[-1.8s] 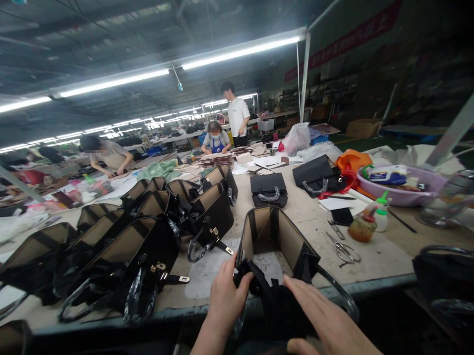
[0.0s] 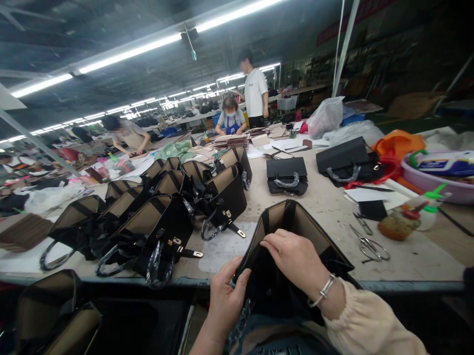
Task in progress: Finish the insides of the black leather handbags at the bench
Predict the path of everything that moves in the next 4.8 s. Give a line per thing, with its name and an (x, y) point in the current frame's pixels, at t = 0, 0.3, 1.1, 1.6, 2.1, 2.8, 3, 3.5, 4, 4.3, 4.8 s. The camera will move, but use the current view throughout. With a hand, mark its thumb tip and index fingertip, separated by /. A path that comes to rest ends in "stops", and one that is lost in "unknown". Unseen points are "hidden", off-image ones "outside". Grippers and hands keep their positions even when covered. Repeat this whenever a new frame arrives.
left hand: (247, 272)/(248, 259) (248, 270)/(249, 259) (249, 267)/(251, 261) (248, 266)/(250, 263) (246, 263)/(250, 265) (244, 262)/(247, 265) (247, 259)/(248, 259) (246, 252)/(248, 257) (247, 251)/(247, 262) (246, 252)/(245, 265) (251, 254)/(246, 239)
right hand: (266, 242)/(268, 247) (263, 240)/(265, 245) (261, 239)/(263, 244) (259, 239)/(263, 245) (257, 239)/(261, 244) (256, 239)/(259, 244) (256, 237)/(259, 243) (256, 235)/(259, 240) (254, 234)/(257, 239) stops

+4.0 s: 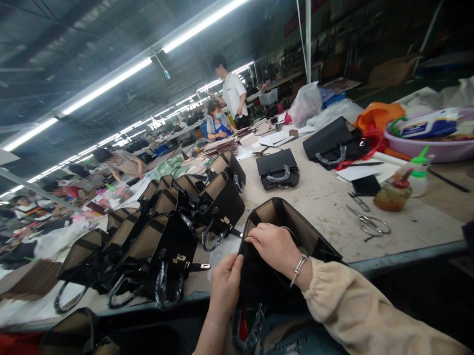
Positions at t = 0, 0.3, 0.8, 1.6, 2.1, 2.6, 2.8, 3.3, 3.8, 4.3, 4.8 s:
black leather handbag with tan interior and black lining: (281, 256) (281, 256) (281, 258) (281, 255) (279, 253) (272, 252) (269, 255) (272, 257) (273, 257) (272, 259) (278, 258)
left hand: (243, 256)/(246, 266) (242, 257)/(244, 270) (247, 258)/(243, 244) (244, 243)/(241, 258) (243, 242)/(239, 257) (243, 242)/(237, 255) (244, 242)/(239, 254) (236, 257)/(237, 250) (232, 253)/(236, 254) (249, 232)/(248, 237) (248, 231)/(247, 237)
right hand: (248, 238)/(253, 241) (247, 238)/(252, 241) (247, 236)/(252, 239) (252, 231)/(256, 233) (249, 229)/(252, 230) (250, 225)/(250, 228) (252, 225)/(254, 229) (249, 224)/(253, 228) (247, 225)/(253, 227) (251, 226)/(252, 222) (262, 230)/(269, 231)

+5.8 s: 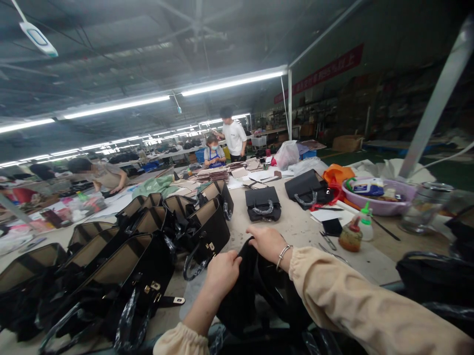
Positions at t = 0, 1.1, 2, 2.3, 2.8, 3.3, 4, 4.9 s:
black leather handbag with tan interior and black lining: (262, 288) (259, 248) (255, 243) (256, 243) (260, 230) (269, 214) (275, 238) (275, 240)
left hand: (239, 258)/(236, 266) (239, 226)/(237, 237) (238, 222)/(236, 231) (237, 220)/(234, 231) (240, 210)/(238, 219) (251, 210)/(252, 217) (284, 229)/(280, 220) (274, 225)/(275, 227)
right hand: (251, 241)/(250, 236) (249, 226)/(250, 215) (268, 226)/(265, 221) (288, 257)/(280, 225) (291, 229)/(284, 222) (292, 203)/(288, 205) (290, 225)/(285, 226) (290, 219)/(285, 219)

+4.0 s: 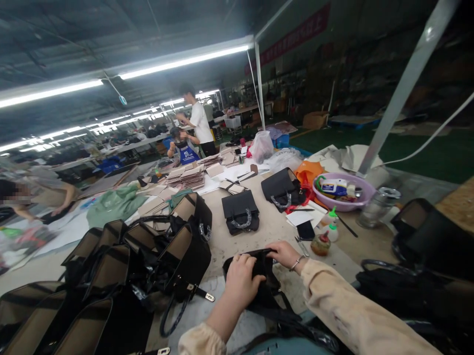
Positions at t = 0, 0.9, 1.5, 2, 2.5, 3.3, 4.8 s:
left hand: (263, 277)/(258, 263) (253, 263)/(253, 263) (249, 259)/(252, 262) (248, 255)/(250, 260) (247, 255)/(250, 258) (247, 254)/(249, 258) (247, 249)/(247, 253)
right hand: (268, 254)/(264, 255) (267, 253)/(263, 253) (265, 253)/(265, 252) (263, 249)/(260, 249) (262, 249)/(262, 251) (257, 252)/(255, 251) (257, 247)/(260, 252)

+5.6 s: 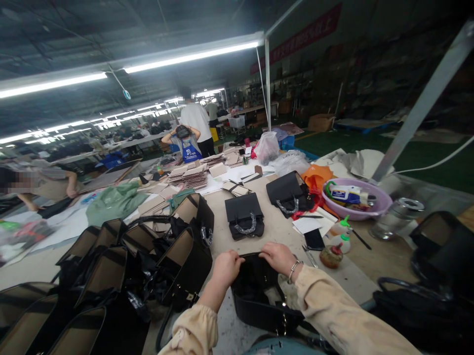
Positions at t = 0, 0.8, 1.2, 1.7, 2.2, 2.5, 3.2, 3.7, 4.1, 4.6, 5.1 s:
black leather handbag with tan interior and black lining: (262, 293) (262, 292) (262, 292) (260, 296) (259, 297) (259, 298) (259, 300) (255, 297) (260, 285) (261, 270) (243, 283)
left hand: (243, 259)/(239, 265) (242, 256)/(239, 261) (241, 256)/(239, 261) (240, 259)/(238, 263) (239, 266)/(240, 268) (239, 270)/(237, 264) (235, 262)/(234, 266) (232, 263)/(232, 267) (235, 281)/(231, 251) (240, 261)/(231, 236) (223, 260)/(227, 235)
right hand: (261, 253)/(263, 257) (259, 254)/(263, 258) (259, 255)/(260, 257) (251, 258)/(256, 262) (250, 260)/(252, 263) (250, 258)/(253, 261) (250, 260)/(253, 264) (241, 261)/(246, 264) (254, 251)/(257, 253) (265, 242)/(266, 245) (260, 253)/(262, 258)

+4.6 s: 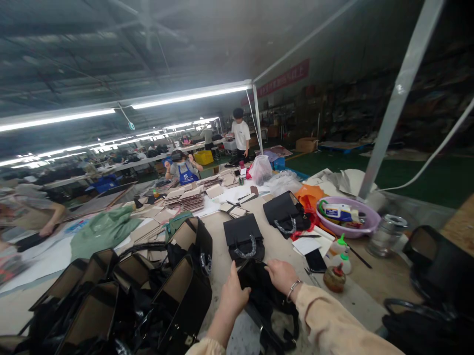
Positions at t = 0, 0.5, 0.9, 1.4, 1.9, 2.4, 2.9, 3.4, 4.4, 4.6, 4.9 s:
black leather handbag with tan interior and black lining: (267, 301) (249, 318) (260, 317) (259, 313) (261, 315) (264, 314) (264, 313) (264, 310) (261, 311) stops
left hand: (245, 291)/(234, 263) (226, 292)/(230, 262) (248, 285)/(252, 278) (250, 279)/(249, 274) (250, 272)/(248, 275) (252, 271)/(249, 273) (251, 270)/(249, 271) (249, 271)/(248, 271) (244, 272)/(243, 271) stops
right hand: (269, 268)/(270, 272) (264, 281)/(267, 286) (265, 280)/(268, 285) (264, 281)/(267, 287) (263, 281)/(269, 288) (265, 279)/(270, 287) (261, 280)/(269, 287) (255, 270)/(260, 276) (254, 270)/(260, 276) (253, 270)/(255, 269) (250, 268)/(254, 271)

